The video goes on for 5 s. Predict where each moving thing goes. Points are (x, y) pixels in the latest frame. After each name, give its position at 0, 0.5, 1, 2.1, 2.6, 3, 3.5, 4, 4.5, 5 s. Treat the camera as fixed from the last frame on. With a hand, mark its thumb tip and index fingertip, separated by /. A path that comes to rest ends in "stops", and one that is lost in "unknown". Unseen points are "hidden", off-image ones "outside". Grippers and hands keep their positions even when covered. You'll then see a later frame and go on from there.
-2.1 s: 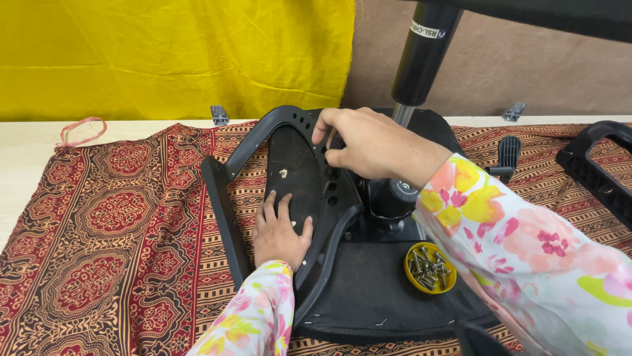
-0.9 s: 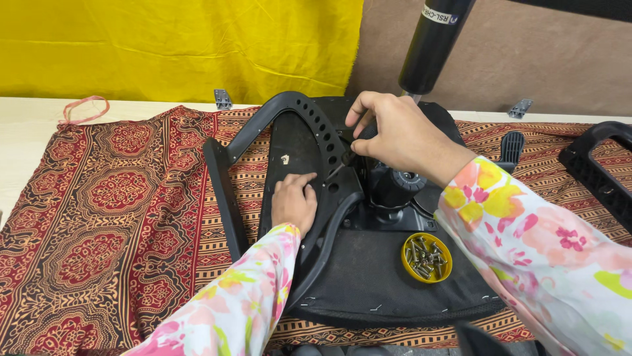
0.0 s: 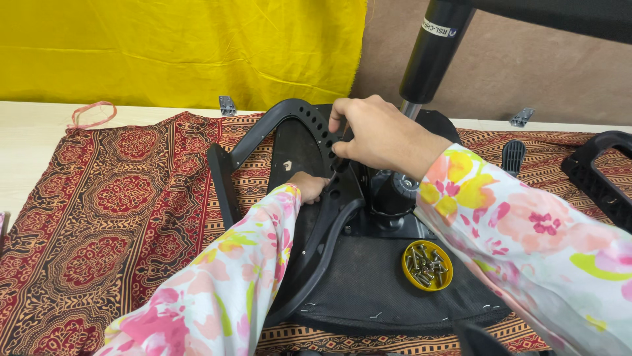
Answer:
right hand: (338, 149)/(338, 128) (328, 145)/(322, 124) (329, 149)/(332, 125) (327, 152)/(328, 133) (334, 159)/(327, 151) (317, 163)/(321, 144) (332, 150)/(331, 138) (326, 156)/(324, 145) (329, 154)/(327, 140) (316, 141)/(331, 129)

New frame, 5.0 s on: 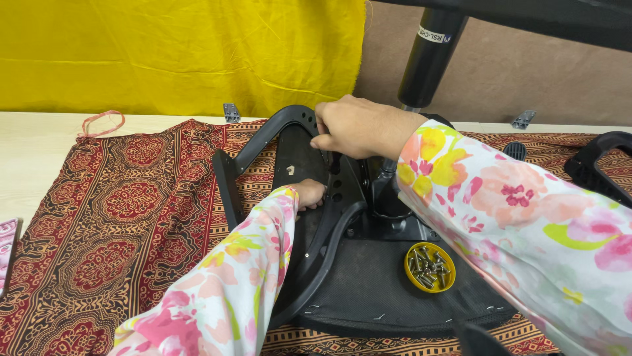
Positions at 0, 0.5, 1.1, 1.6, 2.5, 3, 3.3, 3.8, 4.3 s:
left hand: (323, 193)/(322, 203) (323, 191)/(321, 202) (326, 185)/(324, 199) (328, 180)/(324, 197) (326, 181)/(323, 199) (326, 181)/(322, 200) (326, 182)/(321, 200) (329, 178)/(323, 199) (328, 177)/(323, 199)
right hand: (315, 147)/(329, 135) (325, 166)/(321, 145) (327, 156)/(315, 134) (323, 161)/(316, 133) (324, 149)/(322, 135) (325, 150)/(319, 133) (319, 154)/(326, 129) (312, 157)/(315, 131) (317, 153)/(312, 132)

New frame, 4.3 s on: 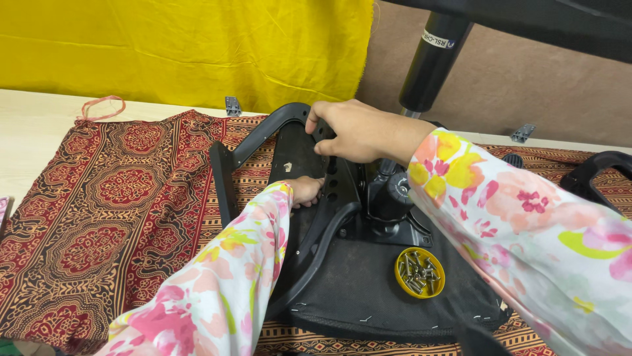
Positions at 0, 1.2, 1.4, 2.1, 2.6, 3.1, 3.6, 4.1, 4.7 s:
right hand: (319, 151)/(315, 129) (329, 135)/(345, 128) (333, 158)/(329, 137) (320, 151)/(325, 125) (335, 149)/(321, 126) (327, 144)/(317, 125) (323, 144)/(323, 127) (323, 140)/(326, 129) (329, 152)/(315, 130)

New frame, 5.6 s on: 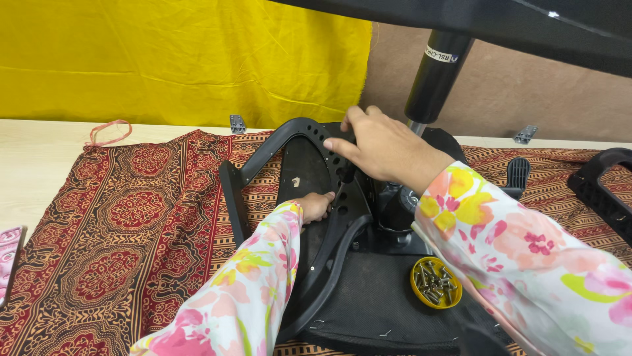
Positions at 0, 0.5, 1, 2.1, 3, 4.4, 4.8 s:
black-handled screwdriver: (347, 172) (345, 174) (348, 176) (341, 178) (330, 178) stops
left hand: (334, 192)/(329, 213) (332, 193)/(329, 211) (332, 194)/(326, 212) (332, 196)/(327, 215) (326, 204)/(326, 212) (332, 188)/(327, 211) (329, 190)/(326, 212)
right hand: (334, 145)/(353, 127) (331, 157)/(341, 132) (328, 161)/(341, 138) (334, 172)/(330, 141) (308, 168)/(306, 141) (317, 143)/(314, 131) (315, 160)/(313, 134)

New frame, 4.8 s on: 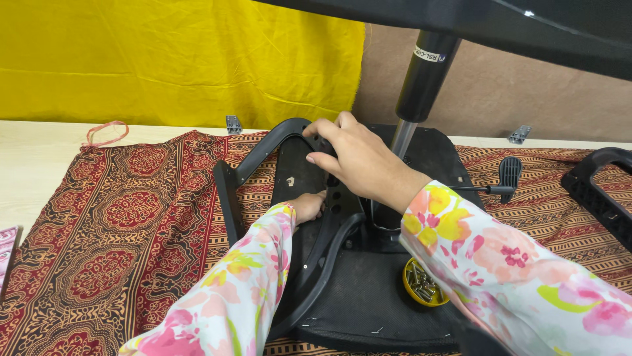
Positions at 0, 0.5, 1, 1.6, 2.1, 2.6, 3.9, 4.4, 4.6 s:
left hand: (328, 190)/(325, 211) (324, 194)/(324, 212) (324, 195)/(324, 209) (320, 210)/(323, 210) stops
right hand: (312, 159)/(310, 134) (310, 154)/(318, 136) (323, 157)/(321, 138) (317, 160)/(320, 138) (327, 151)/(327, 125) (326, 152)/(330, 121) (323, 154)/(344, 142) (327, 161)/(331, 133) (333, 154)/(337, 141)

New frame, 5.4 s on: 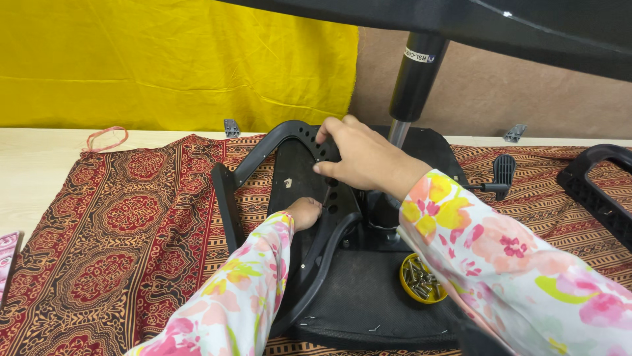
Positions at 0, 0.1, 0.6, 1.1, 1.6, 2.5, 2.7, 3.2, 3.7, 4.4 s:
black-handled screwdriver: (332, 178) (334, 175) (334, 175) (332, 177) (337, 181) (355, 207) (355, 212) (349, 228) (325, 241) (311, 248)
left hand: (319, 211)/(324, 211) (320, 211)/(324, 212) (319, 211)/(324, 211) (319, 211)/(323, 211) (318, 210)/(321, 211) (308, 251)/(315, 251) (306, 262)/(316, 248) (303, 255)/(305, 259) stops
right hand: (319, 168)/(322, 138) (321, 155)/(335, 136) (316, 155)/(331, 133) (316, 156)/(333, 135) (329, 166)/(342, 142) (386, 213)/(370, 218) (384, 219)/(369, 225) (369, 218)/(378, 203) (320, 224)/(338, 203) (299, 236)/(315, 208)

